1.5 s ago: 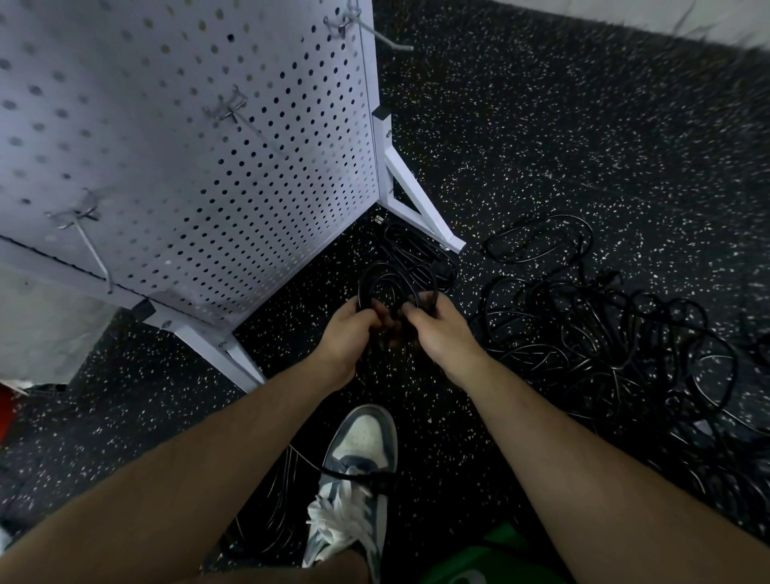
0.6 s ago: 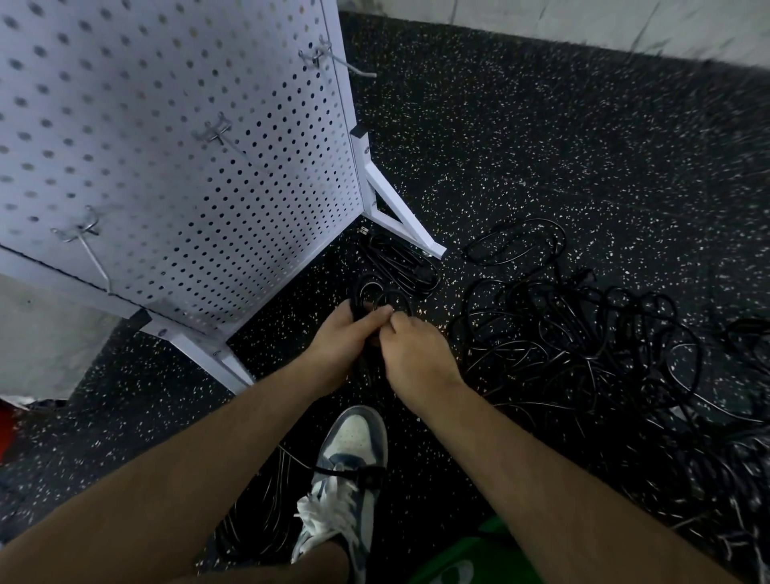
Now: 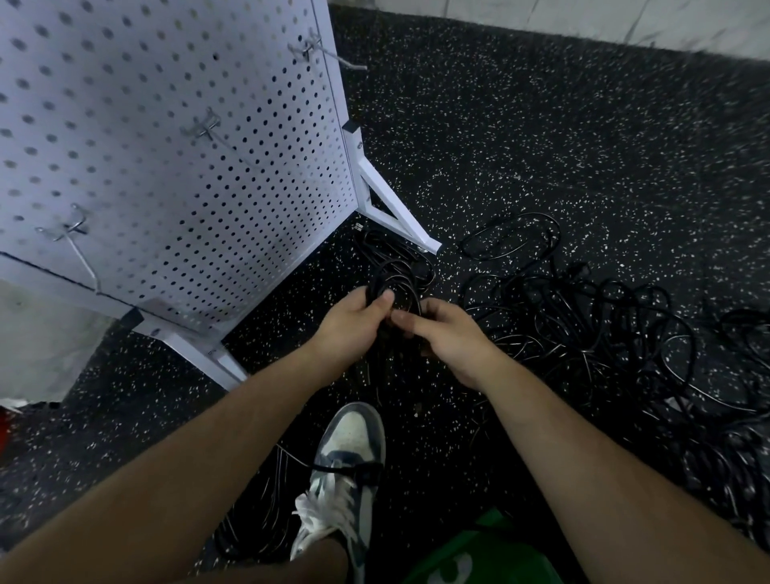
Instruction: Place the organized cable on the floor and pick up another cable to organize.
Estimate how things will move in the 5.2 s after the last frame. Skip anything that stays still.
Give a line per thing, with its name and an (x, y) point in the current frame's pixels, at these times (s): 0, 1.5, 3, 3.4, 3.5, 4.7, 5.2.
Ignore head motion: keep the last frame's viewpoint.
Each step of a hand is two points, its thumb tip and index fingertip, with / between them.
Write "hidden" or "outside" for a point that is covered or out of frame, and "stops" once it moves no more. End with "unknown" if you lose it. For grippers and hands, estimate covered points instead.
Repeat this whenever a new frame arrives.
coiled black power cable: (392, 311) (369, 318) (378, 304) (387, 298) (388, 298) (381, 306) (383, 300)
left hand: (388, 290)/(397, 303) (341, 289)/(348, 311) (384, 301)/(386, 310) (391, 311)/(392, 310) (396, 318)/(393, 308) (364, 301)/(365, 317) (393, 295)/(395, 304)
right hand: (393, 313)/(398, 320) (386, 335)/(384, 343) (397, 365)/(365, 350) (397, 289)/(392, 295) (385, 292)/(388, 294) (397, 316)/(390, 323) (397, 301)/(397, 302)

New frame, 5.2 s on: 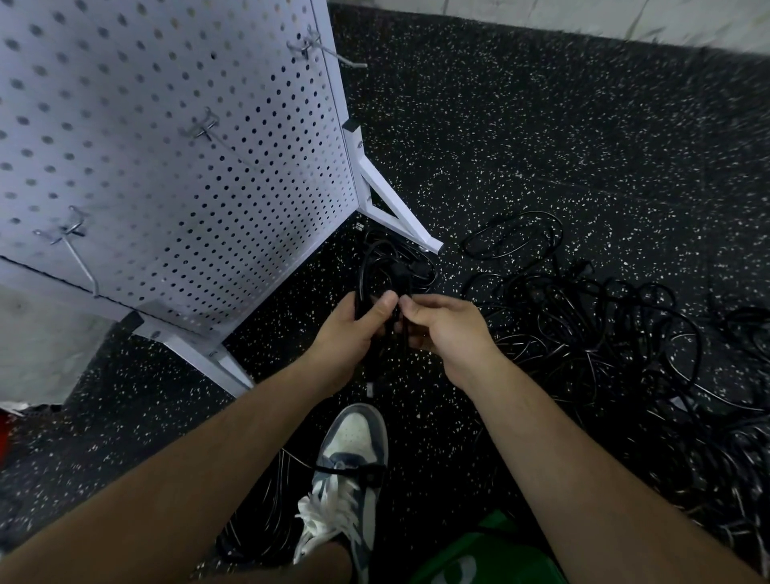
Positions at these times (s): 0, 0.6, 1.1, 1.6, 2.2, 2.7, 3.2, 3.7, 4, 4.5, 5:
coiled black power cable: (385, 301) (399, 301) (377, 307) (357, 299) (357, 309) stops
bundled black cable: (259, 514) (259, 514) (259, 514) (259, 514) (275, 473) (259, 479) (266, 422) (286, 366) (285, 376) (299, 386) (296, 387)
left hand: (395, 296)/(397, 304) (402, 341)/(414, 324) (372, 316)/(376, 322) (362, 306)/(347, 312) (268, 418)/(246, 413) (273, 474)/(244, 438) (256, 410)/(258, 404) (277, 360)/(261, 357) (285, 383)/(239, 357) (268, 376)/(271, 362) (275, 361)/(258, 334)
right hand: (399, 302)/(399, 302) (385, 312)/(397, 306) (392, 306)/(399, 299) (376, 324)/(378, 282) (305, 425)/(324, 412) (273, 456)/(288, 472) (273, 413)/(283, 379) (290, 362)/(306, 335) (302, 386)/(324, 339) (318, 373)/(335, 375) (287, 370)/(305, 351)

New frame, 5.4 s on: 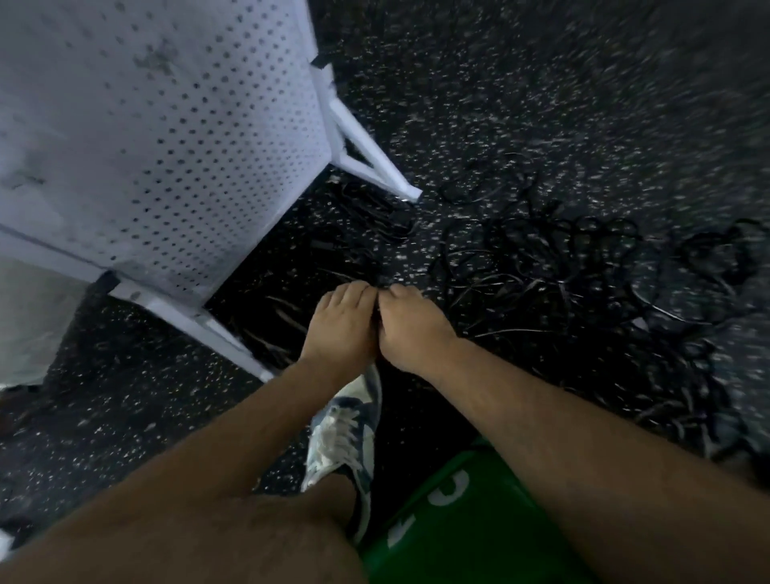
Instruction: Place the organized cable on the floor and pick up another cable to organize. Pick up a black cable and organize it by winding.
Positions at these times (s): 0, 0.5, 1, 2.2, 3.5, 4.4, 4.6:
left hand: (377, 330)/(369, 302) (593, 371)/(624, 320) (755, 338)/outside unknown
right hand: (383, 318)/(380, 298) (637, 385)/(654, 325) outside unknown

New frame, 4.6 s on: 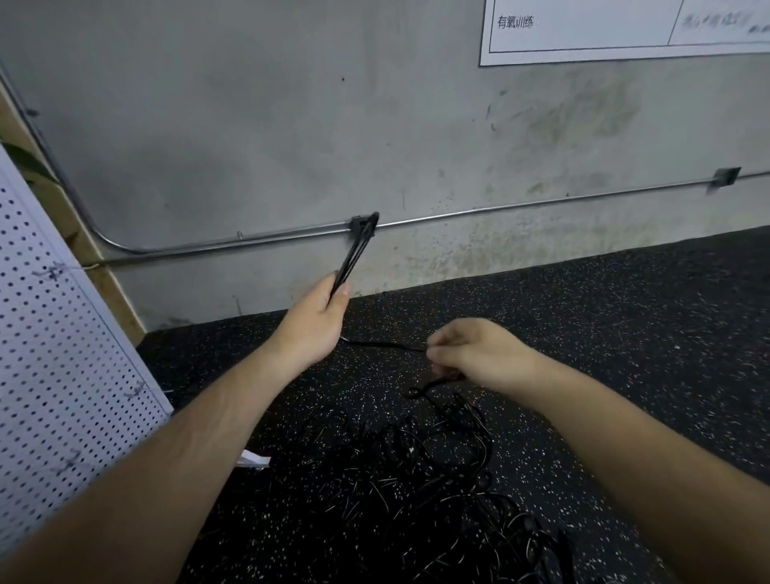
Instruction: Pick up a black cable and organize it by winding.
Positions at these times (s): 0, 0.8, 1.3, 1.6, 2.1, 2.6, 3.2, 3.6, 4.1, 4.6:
long black power cord: (346, 289) (418, 312) (417, 318) (417, 304) (414, 310) (417, 312) (355, 274) (343, 281) (338, 295) (383, 304)
left hand: (349, 281)/(361, 274) (408, 309)/(425, 331) (414, 300)/(418, 337) (397, 303)/(397, 329) (387, 310)/(403, 322) (411, 326)/(423, 336) (355, 274)/(366, 287) (344, 285)/(364, 288) (335, 300)/(347, 311) (371, 305)/(380, 320)
right hand: (427, 350)/(425, 349) (430, 270)/(430, 252) (435, 271)/(417, 266) (440, 265)/(431, 266) (431, 262)/(424, 273) (433, 262)/(422, 262) (397, 447)/(385, 437) (376, 433)/(372, 425) (428, 348)/(417, 358) (433, 276)/(430, 287)

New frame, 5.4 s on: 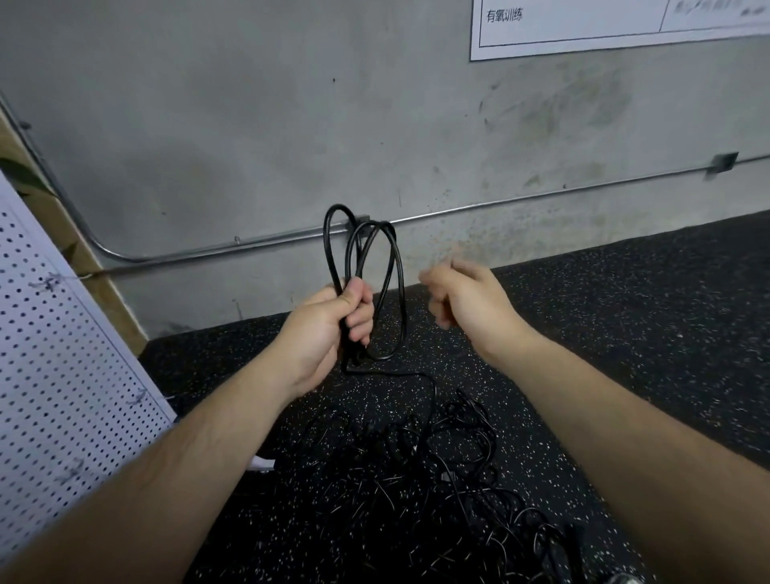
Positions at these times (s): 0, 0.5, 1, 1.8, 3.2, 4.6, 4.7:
long black power cord: (365, 287) (320, 278) (352, 293) (356, 280) (373, 298) (345, 274) (348, 276)
left hand: (362, 281)/(369, 300) (314, 272)/(322, 293) (347, 290)/(356, 308) (365, 290)/(366, 301) (373, 308)/(377, 312) (348, 270)/(343, 292) (354, 274)/(346, 298)
right hand: (419, 279)/(431, 289) (392, 399)/(393, 412) (399, 289)/(392, 284) (421, 295)/(427, 304) (401, 285)/(404, 286) (394, 332)/(386, 349) (413, 316)/(408, 319)

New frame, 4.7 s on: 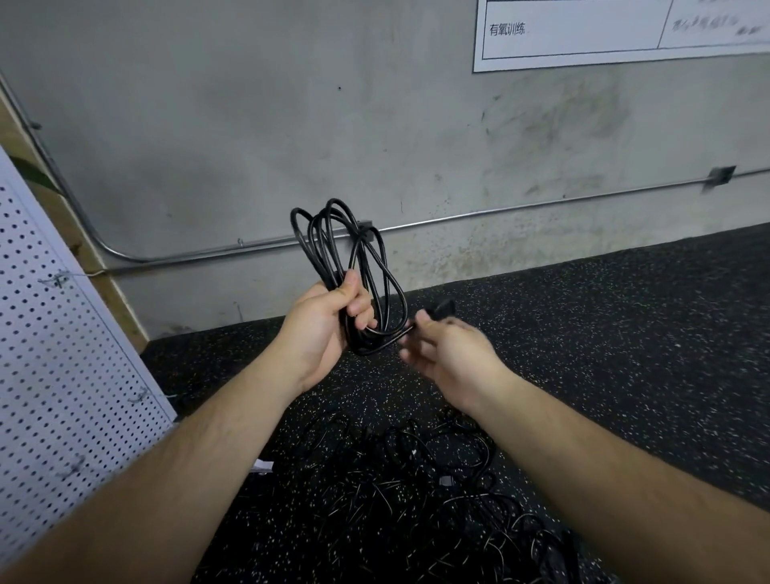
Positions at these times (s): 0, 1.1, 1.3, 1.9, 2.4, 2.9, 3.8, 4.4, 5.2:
long black power cord: (354, 277) (417, 336) (411, 334) (424, 332) (421, 324) (400, 304) (392, 301) (417, 313) (405, 312)
left hand: (359, 275)/(352, 298) (423, 335)/(423, 331) (419, 328)/(410, 338) (419, 313)/(419, 316) (415, 324)/(417, 327) (381, 289)/(386, 304) (378, 290)/(385, 291) (404, 293)/(415, 297) (386, 303)/(383, 313)
right hand: (416, 317)/(410, 320) (423, 305)/(434, 282) (402, 288)/(424, 275) (411, 278)/(419, 278) (423, 256)/(420, 280) (425, 273)/(422, 294) (430, 300)/(430, 284) (411, 277)/(401, 286) (423, 246)/(436, 281)

